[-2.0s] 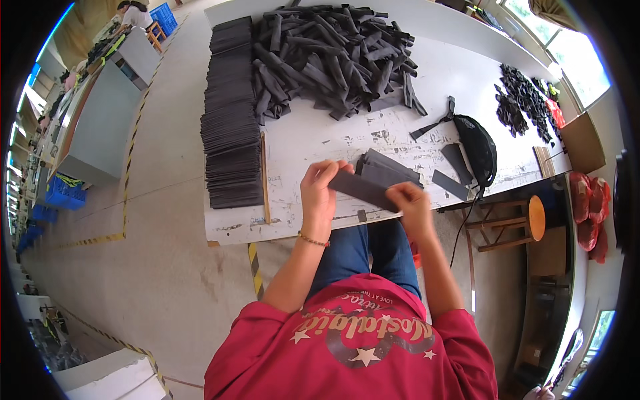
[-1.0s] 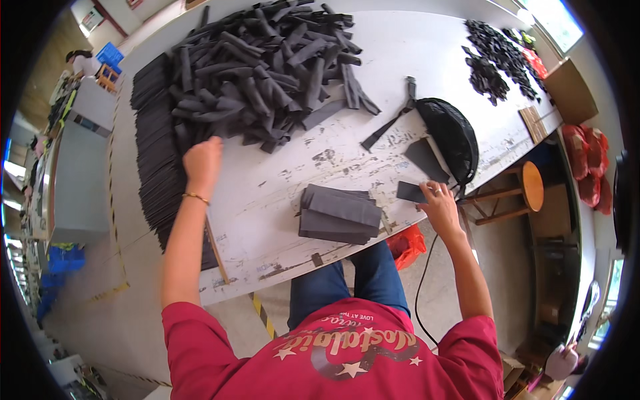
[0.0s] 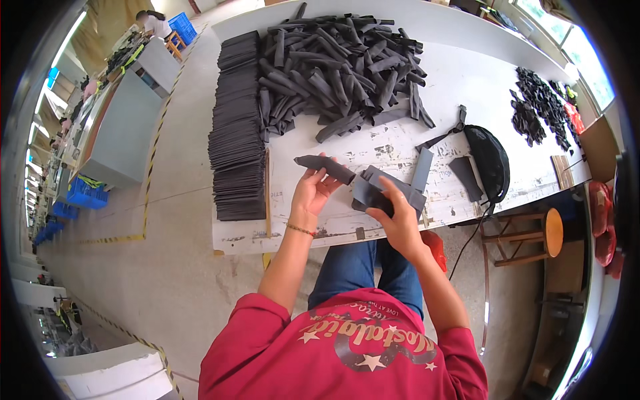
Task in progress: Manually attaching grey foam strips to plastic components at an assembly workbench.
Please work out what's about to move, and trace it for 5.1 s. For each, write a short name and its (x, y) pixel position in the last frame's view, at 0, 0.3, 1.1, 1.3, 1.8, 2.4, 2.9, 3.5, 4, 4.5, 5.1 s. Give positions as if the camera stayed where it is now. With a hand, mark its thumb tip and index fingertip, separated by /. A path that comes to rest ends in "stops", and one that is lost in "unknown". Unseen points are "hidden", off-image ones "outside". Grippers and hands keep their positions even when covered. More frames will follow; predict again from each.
dark grey fabric sleeve: (325, 167) (326, 172) (327, 173) (319, 169) (315, 178) (310, 179) (311, 180) (312, 184) (310, 187) (308, 187) (317, 190)
thin grey plastic insert: (375, 198) (356, 196) (359, 187) hidden hidden hidden hidden hidden hidden hidden hidden
left hand: (323, 166)/(325, 155) (330, 167)/(337, 164) (341, 172)/(342, 170) (339, 168)/(345, 164) (330, 170)/(345, 168) (318, 171)/(335, 167) (323, 177)/(338, 173) (311, 171)/(328, 167) (305, 172)/(321, 165) (276, 170)/(292, 159) (280, 167)/(297, 160)
right hand: (375, 208)/(382, 188) (361, 212)/(364, 186) (369, 197)/(366, 179) (354, 203)/(358, 179) (352, 210)/(354, 200) (344, 205)/(343, 199) (349, 209)/(349, 204) (352, 210)/(353, 206) (346, 213)/(347, 210) (343, 205)/(348, 197) (348, 192)/(347, 192)

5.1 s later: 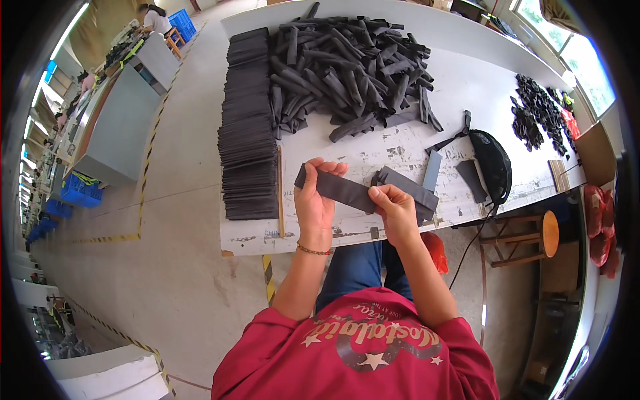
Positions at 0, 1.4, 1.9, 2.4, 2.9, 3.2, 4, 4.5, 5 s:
dark grey fabric sleeve: (338, 188) (352, 181) (365, 206) (355, 213) (351, 216) (335, 209) (411, 192) (419, 194) (419, 194)
dark grey fabric sleeve: (352, 127) (352, 127) (352, 127) (352, 127) (352, 127) (352, 127) (352, 127) (350, 125) (339, 139)
left hand: (303, 164)/(319, 158) (340, 180)/(342, 179) (345, 185)/(347, 184) (355, 186)/(362, 185) (351, 191)/(356, 189) (320, 179)/(323, 180) (391, 175)/(387, 170) (344, 124)/(338, 122) (344, 133)/(341, 138)
right hand: (368, 190)/(365, 191) (377, 204)/(374, 197) (366, 192)/(367, 190) (356, 198)/(355, 196) (353, 200)/(352, 199) (361, 206)/(361, 200) (436, 196)/(434, 197) (426, 172)/(441, 175) (425, 178)/(438, 173)

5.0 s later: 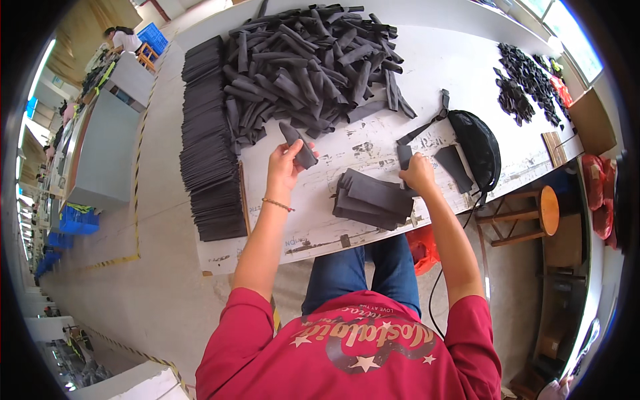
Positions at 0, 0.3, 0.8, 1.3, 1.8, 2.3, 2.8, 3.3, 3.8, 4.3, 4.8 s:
thin grey plastic insert: (406, 165) (421, 175) (359, 199) (363, 211) (358, 206) (343, 202) (333, 200) (330, 202) (334, 192) (314, 209) (328, 203)
dark grey fabric sleeve: (298, 146) (286, 161) (309, 183) (274, 190) (272, 198) (280, 205) (277, 206) (275, 201) (276, 205) (273, 202) (285, 213)
left hand: (301, 140)/(301, 144) (296, 158)/(294, 156) (313, 174)/(320, 171) (280, 180)/(284, 175) (278, 185)/(284, 180) (286, 192)/(289, 186) (283, 191)/(287, 185) (285, 189)/(288, 182) (283, 192)/(286, 184) (280, 191)/(284, 188) (302, 206)/(300, 198)
right hand: (401, 173)/(416, 164) (421, 176)/(429, 167) (348, 218)/(360, 181) (353, 214)/(355, 201) (335, 208)/(343, 192) (330, 207)/(338, 192) (316, 210)/(324, 198) (322, 206)/(327, 192) (323, 210)/(325, 191) (311, 212)/(313, 194) (327, 219)/(330, 184)

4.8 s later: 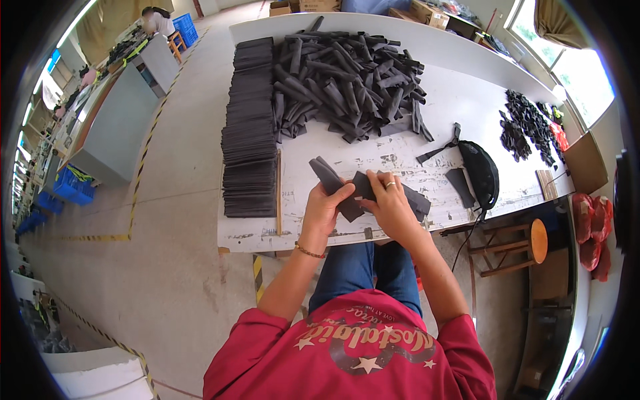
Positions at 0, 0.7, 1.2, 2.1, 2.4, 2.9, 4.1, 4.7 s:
thin grey plastic insert: (368, 188) (375, 204) (375, 197) hidden hidden hidden hidden hidden
dark grey fabric sleeve: (335, 187) (322, 180) (332, 182) (327, 177) (321, 176) (324, 183) stops
left hand: (348, 186)/(344, 181) (326, 175)/(329, 174) (336, 178)/(336, 173) (342, 181)/(356, 183) (338, 176)/(350, 181) (342, 180)/(354, 184) unknown
right hand: (366, 201)/(374, 172) (379, 215)/(381, 197) (378, 204)/(375, 194) (357, 217)/(361, 203) (353, 215)/(357, 203) (356, 214)/(359, 203) (360, 204)/(361, 200) (358, 206)/(359, 201)

